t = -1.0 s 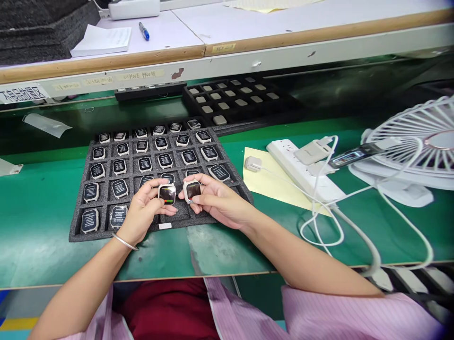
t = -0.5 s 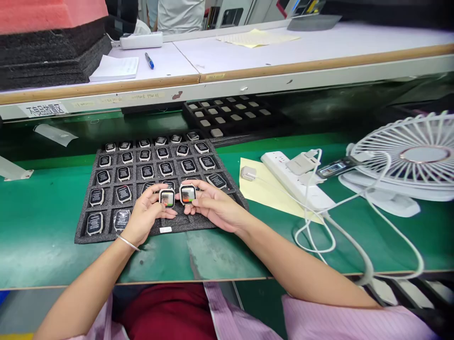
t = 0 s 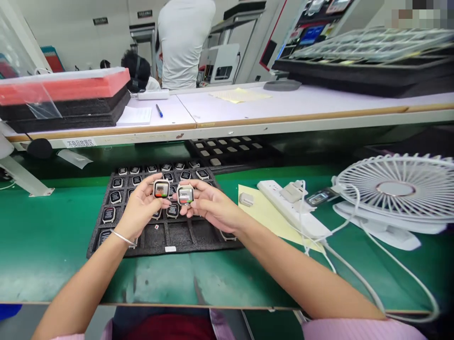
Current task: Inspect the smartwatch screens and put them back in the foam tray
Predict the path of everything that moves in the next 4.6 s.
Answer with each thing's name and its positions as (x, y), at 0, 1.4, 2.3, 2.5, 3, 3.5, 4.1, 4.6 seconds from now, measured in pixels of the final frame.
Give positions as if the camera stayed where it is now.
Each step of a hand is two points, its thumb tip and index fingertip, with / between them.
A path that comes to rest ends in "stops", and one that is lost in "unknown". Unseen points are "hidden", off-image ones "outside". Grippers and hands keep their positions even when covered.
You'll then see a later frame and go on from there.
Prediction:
silver smartwatch: (161, 189) (149, 153) (163, 165) (162, 167) (163, 166) (158, 163) (159, 167) (160, 169)
silver smartwatch: (185, 195) (179, 151) (182, 165) (180, 166) (180, 165) (183, 164) (179, 166) (179, 167)
left hand: (169, 201)/(163, 176) (161, 168)/(149, 125) (170, 169)/(164, 153) (168, 171)/(163, 156) (167, 171)/(163, 155) (161, 168)/(158, 151) (167, 174)/(161, 154) (167, 174)/(162, 157)
right hand: (188, 205)/(180, 185) (179, 169)/(172, 133) (182, 169)/(177, 154) (179, 170)/(175, 157) (180, 173)/(176, 157) (182, 167)/(179, 155) (178, 176)/(175, 157) (177, 173)/(175, 159)

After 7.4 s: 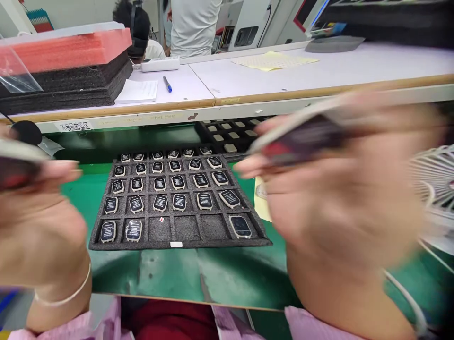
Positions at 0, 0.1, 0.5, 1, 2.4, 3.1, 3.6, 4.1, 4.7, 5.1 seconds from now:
silver smartwatch: hidden (121, 167) (162, 220) (159, 229) (130, 253) stops
silver smartwatch: hidden (203, 183) (187, 214) (185, 226) (156, 251) stops
silver smartwatch: (240, 227) (240, 227) (240, 227) (240, 227) (258, 288) (189, 291) (193, 271) (196, 257) stops
black foam watch tray: (174, 194) (174, 194) (174, 194) (174, 194) (155, 228) (145, 212) stops

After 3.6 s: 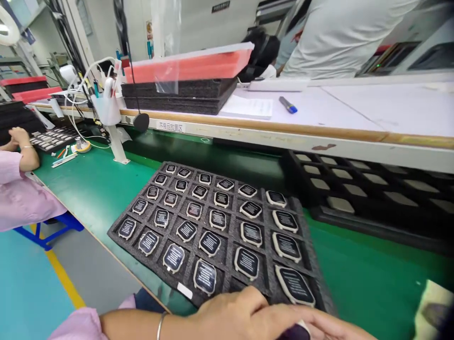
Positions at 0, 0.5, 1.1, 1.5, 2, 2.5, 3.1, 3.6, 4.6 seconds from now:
silver smartwatch: outside (292, 325) (302, 332) (303, 331) (316, 326) outside outside outside outside
silver smartwatch with charging cable: (440, 319) (440, 319) (440, 319) (440, 319) (440, 319) (451, 316) outside outside (440, 322)

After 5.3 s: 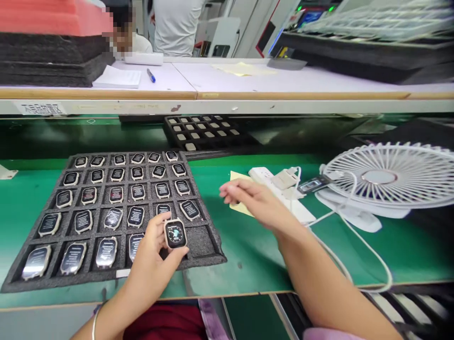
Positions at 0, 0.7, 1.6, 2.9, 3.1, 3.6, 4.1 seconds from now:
silver smartwatch: (175, 234) (182, 226) (187, 234) stops
left hand: (180, 242)/(172, 216) (188, 239)/(181, 208) (185, 246)/(186, 216) (186, 248)/(188, 217) (187, 249)/(188, 217) (186, 246)/(188, 216) (185, 245)/(187, 215)
right hand: (226, 186)/(219, 191) (196, 231)/(170, 228) (203, 233)/(174, 230) (202, 232)/(175, 229) (202, 233)/(174, 230) (202, 232)/(175, 226) (201, 231)/(175, 225)

